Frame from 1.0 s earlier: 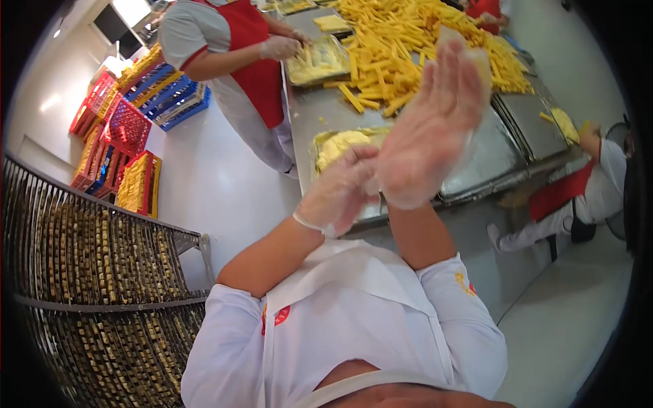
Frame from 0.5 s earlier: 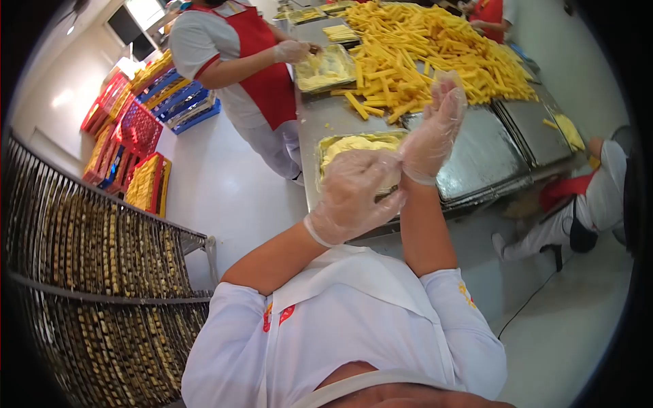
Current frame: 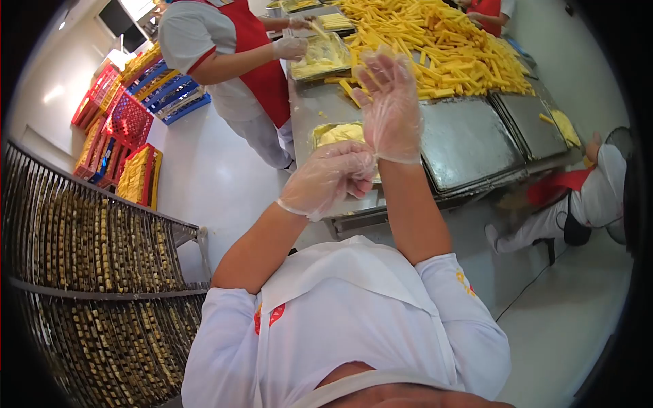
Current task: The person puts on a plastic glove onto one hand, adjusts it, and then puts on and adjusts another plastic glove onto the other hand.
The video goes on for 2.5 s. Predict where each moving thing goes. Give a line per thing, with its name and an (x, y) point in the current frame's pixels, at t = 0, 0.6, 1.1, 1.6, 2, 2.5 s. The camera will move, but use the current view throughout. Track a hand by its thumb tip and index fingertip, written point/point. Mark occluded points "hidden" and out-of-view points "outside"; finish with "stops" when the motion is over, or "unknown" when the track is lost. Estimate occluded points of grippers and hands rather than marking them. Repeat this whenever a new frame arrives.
left hand: (368, 157)/(372, 160) (335, 205)/(350, 207) (374, 197)/(374, 192) (391, 205)/(388, 197) (433, 190)/(434, 183) (246, 222)/(237, 234)
right hand: (404, 64)/(382, 58) (331, 112)/(307, 122) (393, 99)/(372, 98) (397, 114)/(384, 111) (450, 115)/(436, 113) (554, 254)/(549, 267)

